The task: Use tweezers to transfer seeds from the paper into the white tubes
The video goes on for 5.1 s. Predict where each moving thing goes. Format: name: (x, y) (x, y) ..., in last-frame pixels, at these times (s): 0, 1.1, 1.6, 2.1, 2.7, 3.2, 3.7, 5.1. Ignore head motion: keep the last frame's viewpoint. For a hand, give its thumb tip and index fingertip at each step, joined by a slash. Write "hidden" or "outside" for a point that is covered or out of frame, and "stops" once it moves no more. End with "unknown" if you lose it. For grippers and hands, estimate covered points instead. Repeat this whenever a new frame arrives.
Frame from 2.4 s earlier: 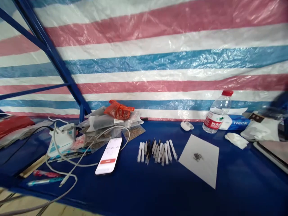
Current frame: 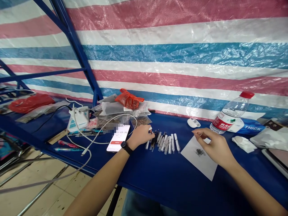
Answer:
white pen barrel: (150, 131) (146, 122) (145, 121) (175, 140) (180, 149) (176, 142) (169, 134) (187, 153)
black pen refill: hidden hidden hidden (205, 130) (200, 143) (184, 133) (174, 126) (198, 147)
gray pen grip section: hidden (150, 127) (149, 126) hidden hidden hidden (181, 146) hidden
left hand: (151, 135)/(150, 136) (147, 123)/(146, 126) (146, 120)/(145, 123) (182, 141)/(178, 142) (193, 150)/(188, 149) (192, 142)/(187, 146) (183, 132)/(178, 136) (202, 156)/(196, 159)
right hand: (194, 134)/(190, 134) (152, 129)/(156, 131) unknown

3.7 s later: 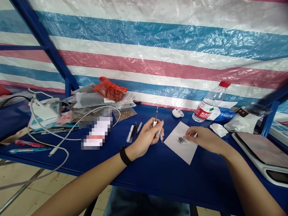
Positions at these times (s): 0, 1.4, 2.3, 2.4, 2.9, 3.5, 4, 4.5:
white pen barrel: (155, 124) (170, 142) (169, 141) (169, 141) (169, 142) (161, 131) (161, 132) (171, 139)
black pen refill: (156, 115) (177, 135) (176, 134) (176, 134) (176, 135) (166, 120) (166, 121) (180, 132)
gray pen grip section: (162, 136) hidden hidden hidden hidden (171, 134) (173, 133) (196, 121)
left hand: (165, 121)/(160, 126) (181, 144)/(175, 147) (179, 143)/(174, 146) (179, 143)/(174, 146) (179, 143)/(174, 146) (173, 131)/(166, 136) (171, 127)/(167, 137) (177, 138)/(176, 151)
right hand: (183, 134)/(187, 138) (185, 125)/(185, 124) (190, 124)/(192, 124) (189, 124)/(190, 124) (185, 126)/(186, 126) (170, 137)/(172, 132) (171, 131)/(172, 129) (196, 119)/(196, 120)

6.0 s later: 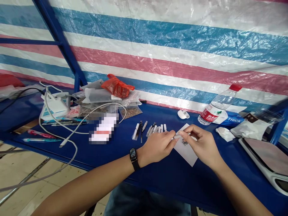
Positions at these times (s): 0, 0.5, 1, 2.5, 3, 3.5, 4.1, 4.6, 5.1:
white pen barrel: (175, 138) (174, 138) (173, 137) (135, 110) (128, 124) stops
gray pen grip section: (180, 136) (179, 137) (177, 136) (139, 106) (142, 118) stops
white pen barrel: (135, 131) (135, 131) (135, 131) (135, 131) (135, 134) (145, 132) (161, 128) (174, 138) (174, 141)
black pen refill: hidden hidden hidden hidden hidden hidden (169, 125) (188, 132) (181, 132)
left hand: (177, 139)/(172, 143) (175, 140)/(172, 141) (166, 137)/(167, 139) (135, 112)/(133, 113) (139, 128)/(135, 128) (137, 128)/(136, 129) (167, 132)/(162, 135) (181, 144)/(181, 143) (181, 143)/(174, 149)
right hand: (179, 130)/(184, 138) (178, 130)/(184, 141) (176, 127)/(184, 145) (186, 120)/(186, 120) (185, 123)/(184, 125) (185, 123)/(183, 126) (177, 128)/(171, 130) (196, 125)/(194, 128) (181, 131)/(177, 132)

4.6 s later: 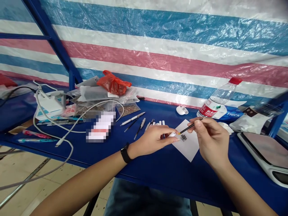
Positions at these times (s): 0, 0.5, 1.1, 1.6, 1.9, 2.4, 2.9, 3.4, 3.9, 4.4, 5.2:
white pen barrel: (173, 134) (172, 137) (141, 105) (139, 105) (156, 118) (168, 131) (167, 129) (166, 127) (169, 130) (170, 132) (168, 131)
black pen refill: (187, 128) (179, 129) (147, 96) (144, 96) (165, 112) (177, 125) (176, 123) (175, 121) (176, 124) (177, 127) (174, 126)
gray pen grip section: hidden hidden hidden (151, 121) (182, 117) (191, 122) (195, 123) (195, 131) (195, 128) (196, 121) (185, 124)
left hand: (179, 140)/(179, 139) (179, 139)/(173, 146) (146, 100)/(148, 107) (144, 99)/(146, 108) (162, 116)/(164, 122) (175, 128)/(169, 137) (174, 126)/(171, 135) (172, 126)/(172, 133) (173, 128)/(173, 136) (176, 132)/(171, 140) (175, 129)/(172, 138)
right hand: (195, 121)/(193, 124) (179, 128)/(176, 128) (159, 130)/(156, 126) (150, 122)/(152, 123) (180, 112)/(180, 112) (192, 115)/(190, 114) (191, 114)/(191, 114) (183, 131)/(189, 136) (183, 131)/(187, 134) (186, 120)/(187, 123) (180, 122)/(177, 125)

